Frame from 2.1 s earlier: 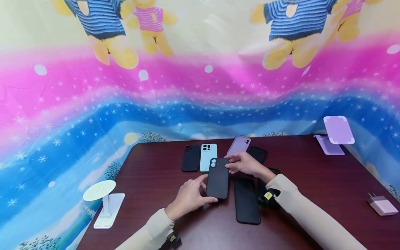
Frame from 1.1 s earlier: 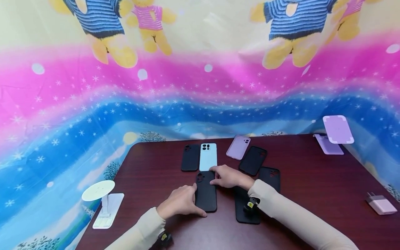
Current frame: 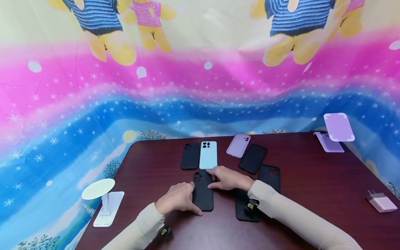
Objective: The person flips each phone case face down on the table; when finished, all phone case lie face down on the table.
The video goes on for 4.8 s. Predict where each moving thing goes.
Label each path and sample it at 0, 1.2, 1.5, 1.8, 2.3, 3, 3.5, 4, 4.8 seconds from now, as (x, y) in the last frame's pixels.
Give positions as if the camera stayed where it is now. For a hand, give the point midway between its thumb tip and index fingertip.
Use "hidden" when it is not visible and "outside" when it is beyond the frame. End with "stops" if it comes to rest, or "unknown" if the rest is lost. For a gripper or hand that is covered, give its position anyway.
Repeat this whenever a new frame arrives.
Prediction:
black phone case: (244, 201) (247, 198) (245, 200) (244, 201) (241, 190) (240, 160) (241, 160) (241, 160) (235, 162)
left hand: (200, 203) (244, 222) (240, 223) (240, 225) (233, 211) (231, 182) (233, 184) (238, 174) (236, 173)
right hand: (208, 180) (255, 183) (255, 185) (253, 189) (254, 179) (248, 144) (244, 142) (243, 142) (244, 145)

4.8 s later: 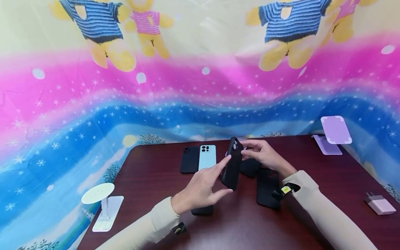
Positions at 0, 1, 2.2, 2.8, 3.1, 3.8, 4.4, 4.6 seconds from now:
black phone case: (233, 164) (233, 167) (231, 189) (231, 192) (230, 193) (232, 202) stops
left hand: (233, 175) (229, 176) (229, 196) (229, 200) (230, 196) (261, 205) (263, 209) (262, 208)
right hand: (242, 148) (245, 147) (236, 172) (236, 176) (239, 174) (280, 172) (280, 177) (281, 179)

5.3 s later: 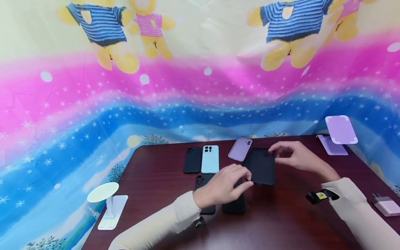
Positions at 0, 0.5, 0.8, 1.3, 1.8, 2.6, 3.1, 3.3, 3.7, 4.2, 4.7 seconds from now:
black phone case: (262, 167) (256, 164) (256, 164) (256, 164) (255, 163) (254, 168) (261, 180) (264, 187) (267, 194) stops
left hand: (254, 185) (249, 184) (248, 186) (251, 187) (252, 173) (251, 176) (259, 189) (262, 201) (264, 214) (265, 218) (267, 214)
right hand: (274, 157) (268, 149) (263, 146) (261, 147) (261, 149) (266, 148) (270, 158) (272, 166) (273, 175) stops

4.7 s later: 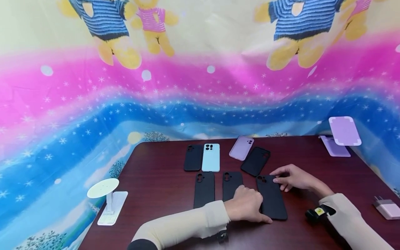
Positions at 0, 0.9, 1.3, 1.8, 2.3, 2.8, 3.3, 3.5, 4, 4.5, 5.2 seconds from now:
black phone case: (256, 161) (256, 161) (256, 161) (253, 159) (255, 158) (250, 153) (249, 158) (249, 160) (256, 167) (258, 163) (258, 167)
left hand: (267, 218) (267, 217) (259, 178) (258, 178) (255, 174) (250, 171) (243, 176) (243, 179) (248, 184) (254, 184) (246, 180)
right hand: (274, 178) (275, 178) (275, 161) (270, 156) (271, 155) (267, 147) (269, 148) (270, 149) (267, 154) (272, 151) (271, 151)

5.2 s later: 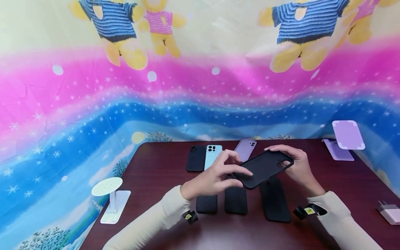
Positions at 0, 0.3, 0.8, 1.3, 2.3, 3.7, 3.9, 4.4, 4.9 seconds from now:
left hand: (250, 182) (245, 178) (242, 187) (242, 186) (251, 192) (255, 192) (256, 191) (256, 180) (260, 184)
right hand: (275, 154) (273, 153) (273, 155) (274, 158) (276, 154) (262, 153) stops

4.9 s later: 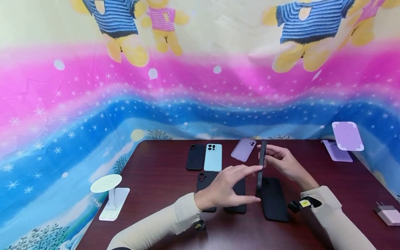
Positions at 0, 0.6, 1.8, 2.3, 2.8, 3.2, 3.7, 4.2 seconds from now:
black phone case: (261, 169) (259, 167) (264, 160) (269, 153) (272, 159) (267, 158) stops
left hand: (262, 184) (257, 181) (259, 170) (268, 162) (270, 166) (267, 166) (264, 170) (262, 164)
right hand: (263, 152) (270, 151) (274, 139) (279, 138) (278, 147) (273, 146) (271, 146) (268, 143)

